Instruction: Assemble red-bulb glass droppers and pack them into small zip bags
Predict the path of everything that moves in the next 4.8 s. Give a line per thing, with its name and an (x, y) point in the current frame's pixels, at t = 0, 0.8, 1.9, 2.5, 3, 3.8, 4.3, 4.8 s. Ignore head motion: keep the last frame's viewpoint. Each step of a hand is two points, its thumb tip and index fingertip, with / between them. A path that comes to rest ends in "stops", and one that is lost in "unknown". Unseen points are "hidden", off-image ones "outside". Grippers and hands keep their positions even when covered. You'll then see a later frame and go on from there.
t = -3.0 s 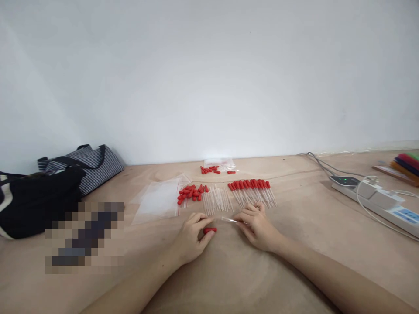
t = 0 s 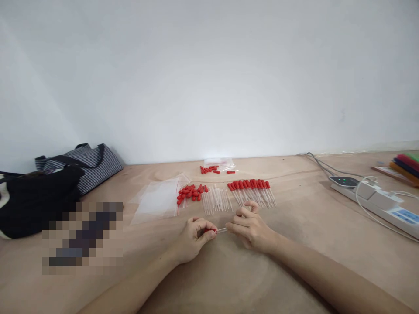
red rubber bulb: (213, 232) (215, 228) (210, 225) (230, 189) stops
glass dropper tube: (223, 229) (223, 227) (221, 226) (236, 197) hidden hidden hidden hidden
red rubber bulb: hidden hidden hidden hidden hidden (200, 201) (207, 229) (208, 225)
left hand: (214, 231)/(216, 235) (216, 229)/(221, 227) (214, 226)/(213, 228) (202, 217)/(200, 199) (196, 213)/(197, 205) (201, 204)/(204, 201) (200, 239)/(209, 235) (207, 224)/(213, 224)
right hand: (238, 226)/(228, 231) (228, 223)/(229, 235) (226, 226)/(224, 228) (235, 199)/(236, 202) (234, 194)/(235, 199) (233, 199)/(235, 201) (240, 223)/(244, 224) (232, 222)/(231, 224)

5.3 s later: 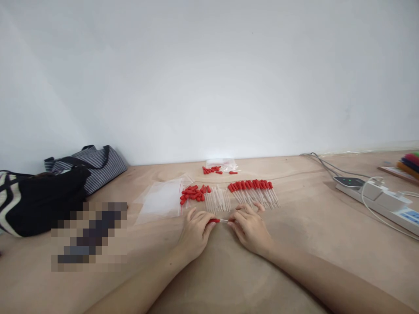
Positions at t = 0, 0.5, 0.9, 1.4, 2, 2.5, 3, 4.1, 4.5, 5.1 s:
red rubber bulb: (213, 222) (214, 224) (216, 227) (215, 231) (210, 227) (210, 232) (211, 228) hidden hidden hidden
glass dropper tube: (227, 221) (223, 224) (223, 228) (224, 230) (222, 227) (224, 229) (223, 227) (244, 196) hidden hidden
left hand: (212, 222)/(217, 223) (214, 224)/(218, 227) (217, 227)/(219, 232) (219, 230)/(219, 235) (214, 228)/(214, 228) (216, 232)/(217, 235) (214, 229)/(214, 231) (197, 205)/(197, 201) (195, 196)/(193, 197) (212, 230)/(211, 232)
right hand: (233, 221)/(231, 224) (228, 226)/(226, 229) (233, 227)/(228, 232) (226, 229)/(226, 236) (228, 230)/(227, 229) (229, 227)/(231, 236) (230, 226)/(227, 229) (245, 194)/(246, 197) (230, 196)/(231, 197) (233, 197)/(233, 199)

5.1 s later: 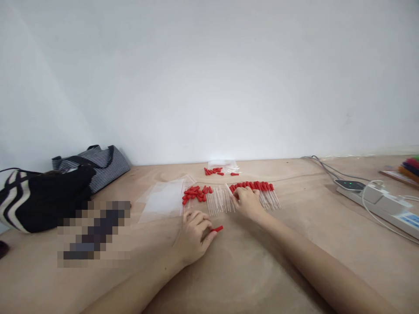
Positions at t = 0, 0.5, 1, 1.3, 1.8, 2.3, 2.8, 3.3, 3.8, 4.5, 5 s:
red rubber bulb: (217, 229) (219, 232) (216, 227) (214, 225) (215, 231) (215, 233) (214, 227) (251, 184) (253, 185) hidden hidden
glass dropper tube: (231, 193) (231, 229) (231, 228) (227, 228) (228, 231) (227, 233) (227, 227) (258, 195) (258, 195) hidden hidden
left hand: (214, 230)/(213, 232) (220, 232)/(224, 235) (217, 228)/(220, 230) (216, 225)/(218, 227) (218, 230)/(221, 234) (221, 233)/(222, 237) (218, 229)/(218, 231) (211, 227)/(213, 214) (210, 225)/(211, 224) (205, 197)/(202, 198) (205, 195)/(205, 198)
right hand: (235, 198)/(234, 200) (241, 230)/(239, 234) (241, 229)/(239, 234) (236, 232)/(232, 235) (239, 231)/(229, 233) (232, 229)/(233, 240) (233, 231)/(231, 231) (259, 194)/(258, 201) (258, 193)/(261, 198) (233, 197)/(235, 201) (233, 195)/(235, 199)

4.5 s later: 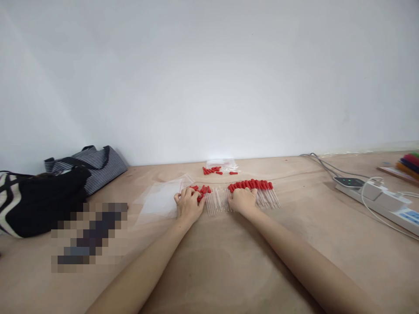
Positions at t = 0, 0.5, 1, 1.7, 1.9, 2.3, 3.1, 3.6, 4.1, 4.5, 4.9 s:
red rubber bulb: hidden hidden (217, 234) (217, 227) (216, 227) (215, 231) (216, 235) (215, 229) (244, 186) hidden hidden
glass dropper tube: hidden hidden (241, 215) (229, 228) (228, 228) (226, 230) (226, 235) (227, 228) (250, 196) hidden hidden
left hand: (204, 197)/(201, 198) (204, 195)/(204, 198) (213, 235)/(216, 232) (219, 229)/(221, 230) (217, 228)/(221, 230) (218, 230)/(220, 236) (222, 235)/(221, 240) (219, 231)/(219, 233) (203, 215)/(203, 209) (201, 204)/(201, 201) (202, 189)/(197, 193)
right hand: (232, 196)/(234, 200) (232, 195)/(234, 198) (249, 220)/(241, 219) (237, 229)/(235, 232) (234, 232)/(230, 233) (235, 232)/(228, 234) (230, 233)/(230, 243) (235, 228)/(233, 231) (251, 196)/(251, 202) (245, 195)/(248, 198) (237, 193)/(241, 196)

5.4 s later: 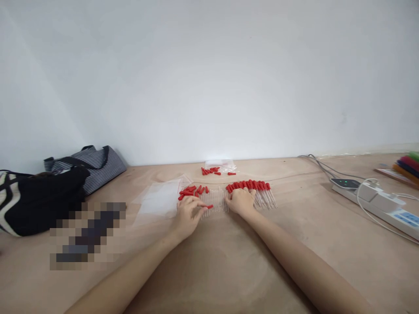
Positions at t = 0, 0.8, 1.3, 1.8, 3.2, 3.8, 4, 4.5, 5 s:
red rubber bulb: (208, 207) (208, 226) (207, 225) (207, 226) (210, 229) (210, 230) (232, 189) (250, 186) hidden
glass dropper tube: (227, 195) (229, 222) (221, 226) (220, 227) (221, 228) (223, 231) (242, 199) (254, 195) hidden
left hand: (206, 207)/(207, 208) (211, 228)/(213, 229) (210, 226)/(211, 228) (210, 226)/(212, 228) (218, 234)/(217, 230) (215, 234)/(215, 223) (209, 232)/(208, 209) (209, 231)/(210, 220) (197, 201)/(195, 201)
right hand: (227, 197)/(232, 202) (239, 226)/(233, 226) (231, 232)/(227, 233) (231, 232)/(226, 233) (226, 227)/(227, 238) (229, 229)/(230, 233) (243, 200)/(244, 208) (253, 192)/(254, 198) (233, 195)/(236, 199)

